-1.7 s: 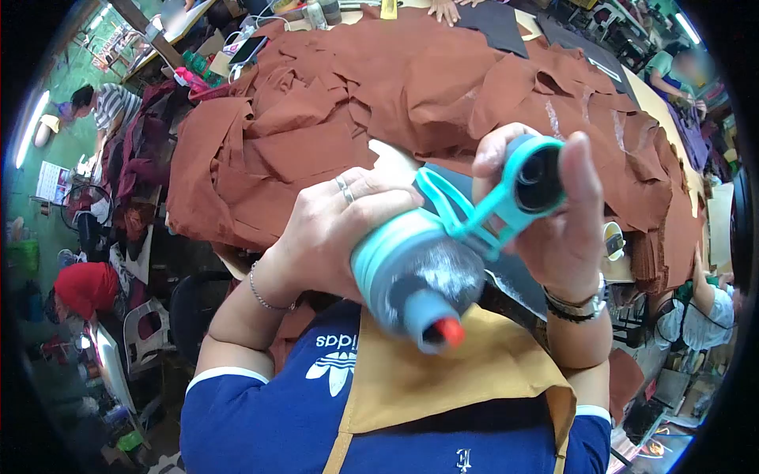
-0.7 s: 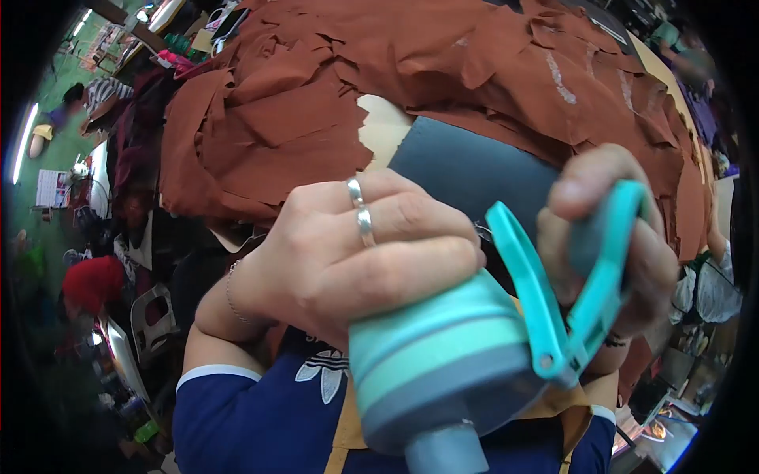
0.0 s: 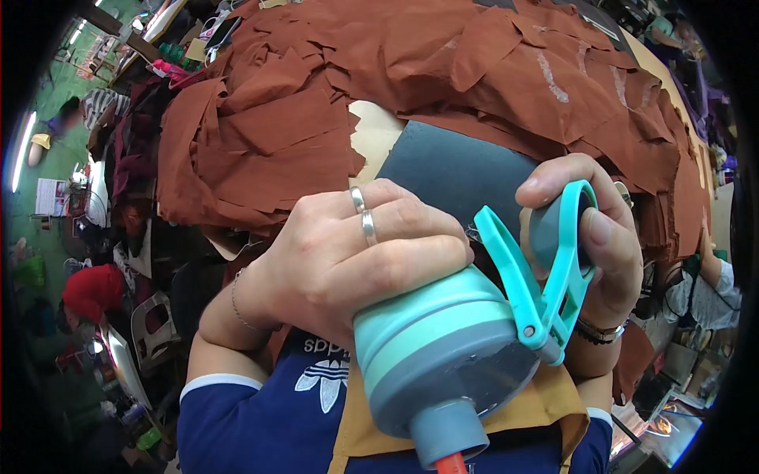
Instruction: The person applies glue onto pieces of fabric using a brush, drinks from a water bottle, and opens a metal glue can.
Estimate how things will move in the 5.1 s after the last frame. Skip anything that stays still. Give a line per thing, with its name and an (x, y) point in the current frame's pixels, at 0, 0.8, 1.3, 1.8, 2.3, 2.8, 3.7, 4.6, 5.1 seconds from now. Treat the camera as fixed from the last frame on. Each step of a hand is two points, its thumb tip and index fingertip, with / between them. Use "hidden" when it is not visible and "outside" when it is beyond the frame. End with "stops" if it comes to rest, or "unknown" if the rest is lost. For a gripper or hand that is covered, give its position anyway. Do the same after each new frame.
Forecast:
teal water bottle: (436, 326) (424, 320) (380, 295) (206, 117) (137, 60) (157, 54) (168, 56) (173, 46) (173, 46)
wooden-handled glue brush: (613, 212) (613, 212) (613, 212) (613, 212) (613, 212) (613, 212) (613, 212) (613, 212) (599, 220)
left hand: (443, 295)/(462, 257) (436, 291)/(450, 257) (404, 293)/(406, 219) (247, 154)/(219, 92) (144, 43)/(112, 66) (164, 37)/(133, 63) (176, 41)/(146, 66) (261, 69)/(251, 53) (325, 150)/(321, 128)
right hand: (602, 200)/(518, 179) (608, 185)/(515, 157) (628, 209)/(535, 97) (492, 229)/(457, 154) (557, 191)/(525, 181) (534, 185)/(505, 177) (524, 173)/(499, 175) (559, 205)/(530, 198) (609, 230)/(609, 213)

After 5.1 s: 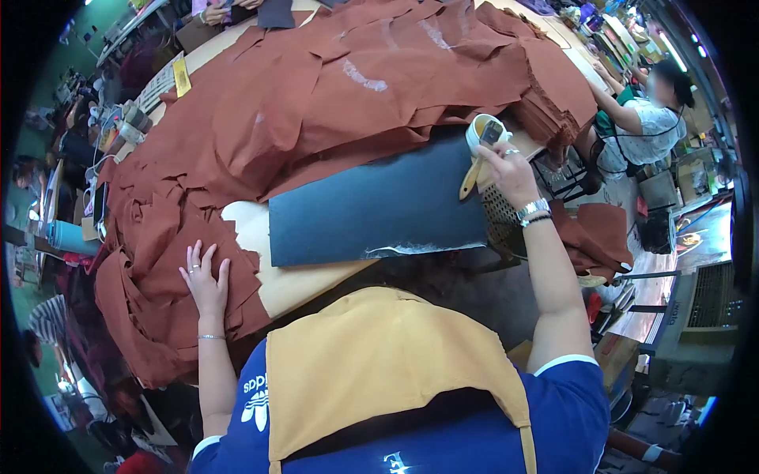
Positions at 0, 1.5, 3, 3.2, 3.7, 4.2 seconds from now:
wooden-handled glue brush: (478, 161) (509, 148) (515, 176) (453, 186) (395, 234) (529, 193)
rust-brown cut fabric panel: (178, 296) (193, 303) (401, 218) (329, 251) (234, 327) (374, 200)
left hand: (225, 263)/(212, 247) (97, 262)/(101, 271) (350, 261)/(346, 242) (236, 293)/(206, 257) (71, 367)/(63, 358) (272, 128)/(263, 121)
right hand: (492, 162)/(481, 149) (515, 160)/(514, 149) (457, 221)/(499, 195) (416, 229)/(445, 201) (359, 292)/(385, 256) (498, 200)/(517, 199)

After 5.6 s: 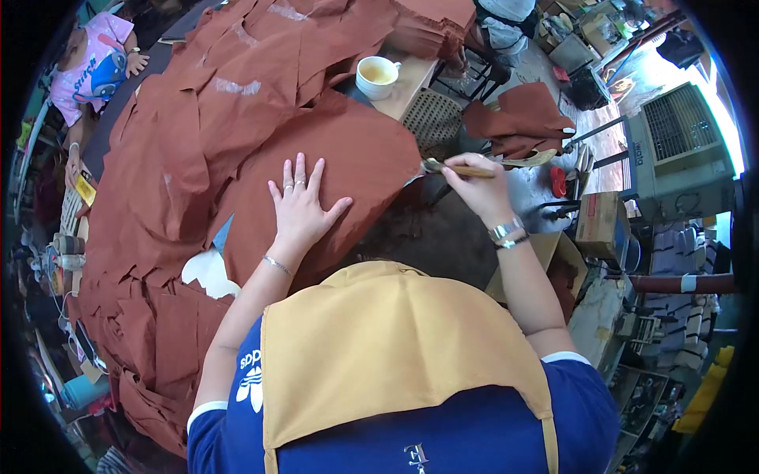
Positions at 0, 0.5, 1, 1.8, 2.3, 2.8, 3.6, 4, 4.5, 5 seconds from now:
wooden-handled glue brush: (454, 169) (445, 174) (443, 171) (445, 188) (401, 210) (391, 217) (338, 247) (333, 251) (340, 249) (348, 250)
rust-brown cut fabric panel: hidden hidden (335, 185) (330, 170) (329, 169) (330, 167) (338, 166) stops
right hand: (449, 170)/(452, 164) (445, 177)/(446, 172) (438, 175)/(440, 169) (442, 190)/(446, 186) (399, 212)/(402, 207) (389, 217)/(391, 211) (340, 251)/(341, 245) (333, 255)/(332, 248) (344, 256)/(340, 247) (357, 254)/(352, 250)

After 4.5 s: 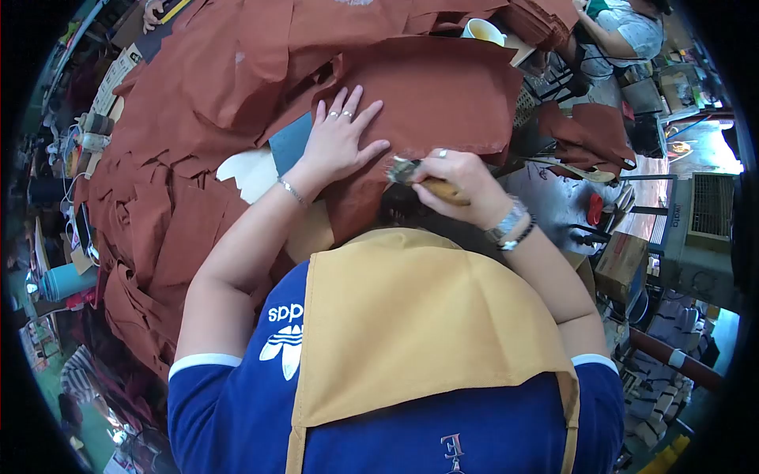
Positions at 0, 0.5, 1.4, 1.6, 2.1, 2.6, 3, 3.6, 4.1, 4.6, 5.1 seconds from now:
wooden-handled glue brush: (427, 181) (434, 186) (571, 145) (532, 58) (450, 59) (453, 51) (439, 62) (478, 73) (516, 66) (582, 14) (625, 34)
rust-brown cut fabric panel: (415, 116) (416, 111) outside outside (212, 74) (212, 74) (212, 74) (212, 74) hidden hidden hidden
rectangular metal glue can: hidden hidden hidden hidden hidden (532, 135) (532, 135) (538, 132) (543, 116) (603, 72) (608, 66)
round metal can cap: hidden hidden hidden hidden hidden hidden (556, 111) (556, 112) (555, 94) (613, 56) (607, 46)
right hand: (424, 191)/(425, 180) (436, 194)/(435, 188) (561, 135)/(561, 131) (510, 68)/(515, 46) (514, 103)/(519, 83) (571, 136)/(570, 121) (574, 170)/(571, 169) (557, 126)/(555, 123) (552, 107)/(557, 111) (628, 77)/(638, 74) (625, 68)/(635, 65)

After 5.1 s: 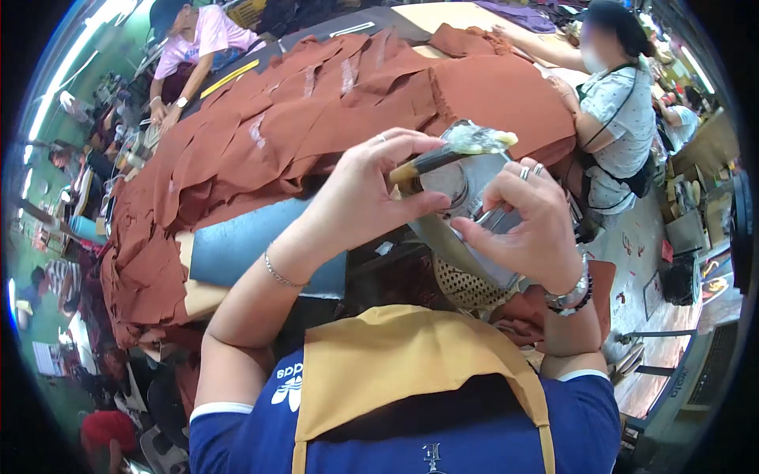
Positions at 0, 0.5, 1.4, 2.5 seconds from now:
wooden-handled glue brush: (451, 154) (174, 208) (168, 210) (108, 198)
rectangular metal glue can: (474, 219) (280, 232) (273, 227) (271, 213)
round metal can cap: (441, 186) (218, 219) (205, 220) (142, 182)
left hand: (443, 206)/(442, 151) (223, 231)/(203, 191) (200, 227)/(191, 203) (129, 187)/(141, 171)
right hand: (463, 224)/(498, 213) (262, 258)/(277, 220) (408, 236)/(429, 197) (291, 283)/(340, 198)

